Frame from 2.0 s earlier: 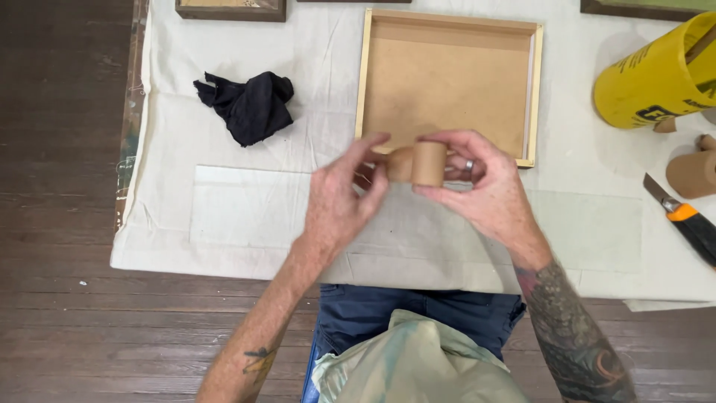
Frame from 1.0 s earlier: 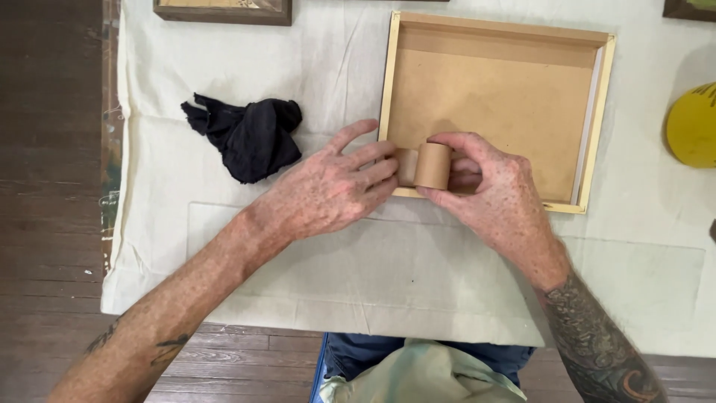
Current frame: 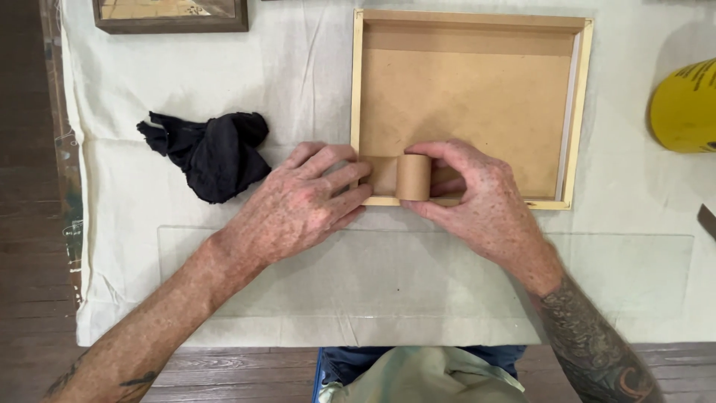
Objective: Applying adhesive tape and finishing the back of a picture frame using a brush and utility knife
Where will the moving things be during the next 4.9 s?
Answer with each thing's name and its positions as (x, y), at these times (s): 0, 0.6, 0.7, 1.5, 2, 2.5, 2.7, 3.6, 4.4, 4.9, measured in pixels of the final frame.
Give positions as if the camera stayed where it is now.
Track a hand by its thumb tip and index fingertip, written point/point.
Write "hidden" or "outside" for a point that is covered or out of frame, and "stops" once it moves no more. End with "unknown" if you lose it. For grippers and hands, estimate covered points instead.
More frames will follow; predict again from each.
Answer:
small roll of brown paper tape: (414, 177) (416, 180) (417, 180) (597, 188) (591, 191) (591, 185) (594, 184) hidden hidden hidden
strip of brown paper tape: hidden hidden hidden (472, 185) (471, 184) (468, 183) (469, 182) (460, 182) stops
left hand: (366, 200)/(363, 188) (349, 197)/(365, 187) (343, 195)/(366, 185) (361, 205)/(366, 192) (360, 205)/(363, 196) (358, 206)/(362, 194) (357, 206)/(363, 194) (358, 206)/(364, 193) (356, 208)/(365, 189) (372, 214)/(354, 201)
right hand: (406, 206)/(409, 153) (414, 204)/(414, 152) (414, 205)/(415, 153) (599, 223)/(609, 170) (603, 224)/(586, 168) (595, 215)/(586, 167) (593, 211)/(580, 191) (561, 184)/(566, 179) (557, 198)/(561, 182) (555, 184)/(556, 169)

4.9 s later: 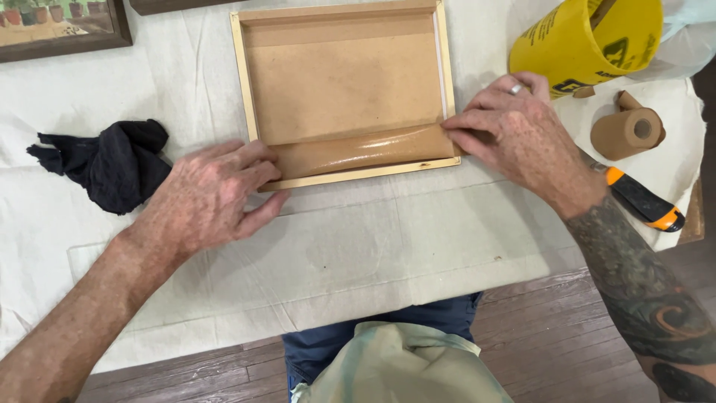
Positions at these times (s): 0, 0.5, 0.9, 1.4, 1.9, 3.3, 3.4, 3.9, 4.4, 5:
strip of brown paper tape: (361, 149) (379, 143) (457, 132) (494, 187) (518, 188) (514, 182) (514, 182) (511, 182) (513, 179) (506, 192)
left hand: (284, 191)/(266, 183) (317, 142)/(299, 141) (441, 138)/(432, 114) (473, 183)/(469, 165) (518, 178)/(519, 163) (514, 159)/(507, 150) (514, 160)/(507, 153) (508, 167)/(505, 154) (508, 162)/(503, 151) (509, 172)/(499, 158)
right hand: (447, 138)/(446, 126) (453, 150)/(457, 125) (490, 139)/(495, 119) (536, 174)/(533, 158) (534, 180)/(532, 165) (541, 180)/(543, 152) (537, 182)/(541, 155) (542, 170)/(535, 158) (548, 171)/(542, 155) (519, 165)/(522, 157)

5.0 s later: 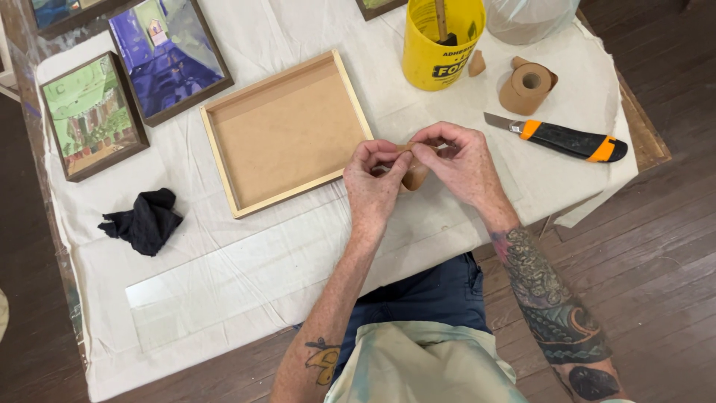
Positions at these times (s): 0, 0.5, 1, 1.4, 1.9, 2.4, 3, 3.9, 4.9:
strip of brown paper tape: (414, 171) (415, 172) (416, 172) (419, 171) (409, 160) (415, 160) (418, 159) (401, 162) (401, 167)
left hand: (413, 155)/(401, 147) (412, 156)/(397, 153) (415, 157)/(400, 153) (420, 160)/(403, 154) (401, 153)/(392, 133) (410, 156)/(410, 152) (415, 146)/(420, 138) (387, 168)/(388, 162) (392, 169)/(396, 156)
right hand: (410, 147)/(411, 141) (413, 146)/(411, 140) (415, 148)/(413, 140) (426, 152)/(423, 144) (445, 142)/(442, 132) (420, 151)/(421, 146) (422, 154)/(424, 147) (412, 167)/(414, 165) (546, 150)/(556, 118)

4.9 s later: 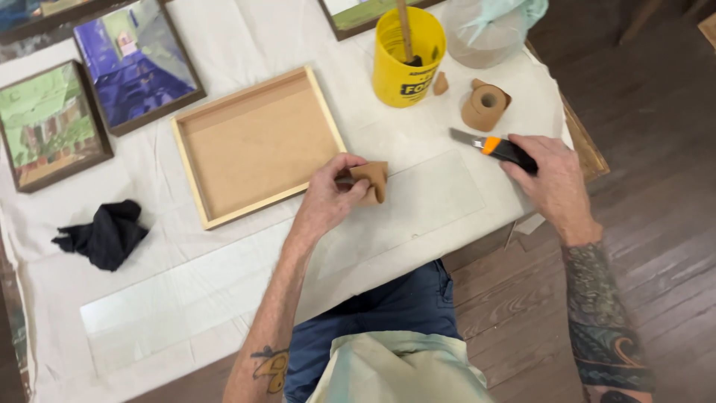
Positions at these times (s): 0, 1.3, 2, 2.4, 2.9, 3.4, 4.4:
strip of brown paper tape: (371, 180) (376, 180) (379, 181) (379, 182) (375, 168) (352, 155) (600, 205)
black and orange utility knife: (501, 149) (438, 160) (435, 163) (438, 161) (492, 145) (508, 150) (508, 150)
left hand: (363, 182)/(367, 170) (384, 177)/(380, 159) (386, 180)/(384, 161) (387, 183)/(382, 161) (370, 170)/(381, 156) (359, 150)/(368, 122) (610, 184)/(617, 179)
right hand: (504, 165)/(511, 136) (437, 171)/(429, 149) (438, 175)/(428, 152) (443, 173)/(434, 149) (494, 165)/(496, 131) (481, 188)/(489, 171) (590, 208)/(583, 220)

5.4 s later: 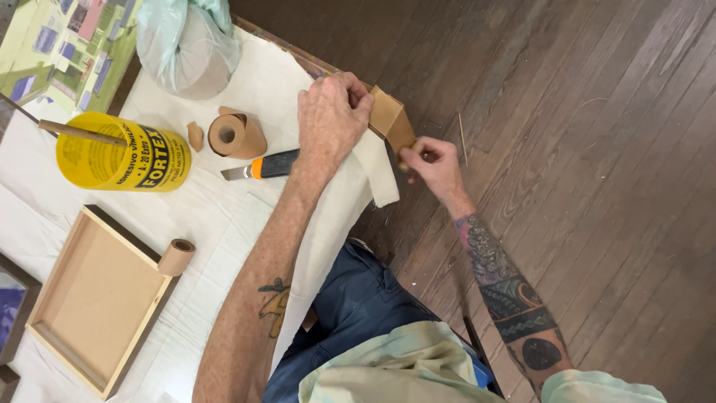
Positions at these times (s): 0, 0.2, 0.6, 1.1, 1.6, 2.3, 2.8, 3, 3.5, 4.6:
strip of brown paper tape: (392, 121) (400, 125) (409, 124) (373, 119) (385, 122) (383, 116) (362, 106) (358, 101) (352, 96) (333, 64)
left hand: (364, 99)/(364, 104) (361, 97)/(358, 101) (354, 98)/(352, 102) (357, 102)/(352, 104) (361, 101)/(357, 104) (356, 97)/(352, 101) (314, 78)/(311, 83) (311, 69)/(306, 74) (295, 53)/(288, 58) (268, 3)/(261, 12)
right hand: (401, 153)/(407, 164) (423, 154)/(428, 160) (462, 148)/(457, 143) (364, 156)/(363, 91) (401, 159)/(410, 150) (401, 146)/(397, 133) (402, 138)/(395, 132) (393, 135)/(397, 116) (400, 131)/(404, 116) (384, 102)/(392, 89)

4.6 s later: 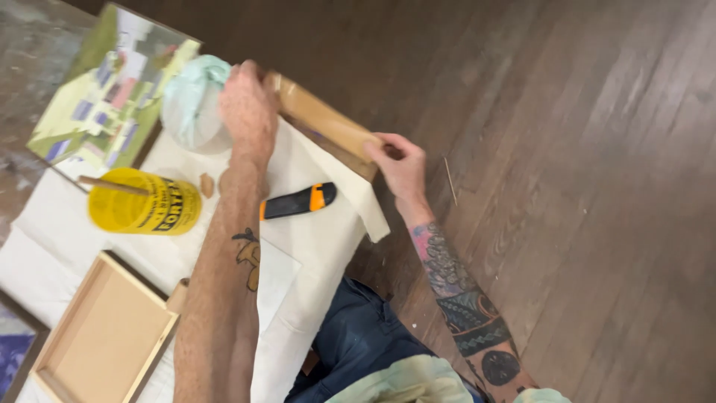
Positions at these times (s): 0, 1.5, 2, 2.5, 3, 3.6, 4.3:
strip of brown paper tape: (322, 119) outside outside outside (191, 366) (188, 391) outside
left hand: (268, 74)/(262, 81) (174, 386)/(160, 366) outside outside/(134, 395) (135, 391)/(129, 385) outside outside
right hand: (366, 147)/(372, 137) outside/(191, 380) outside/(185, 384) (190, 394)/(183, 377) (242, 369)/(238, 348) (166, 364)/(155, 348) outside

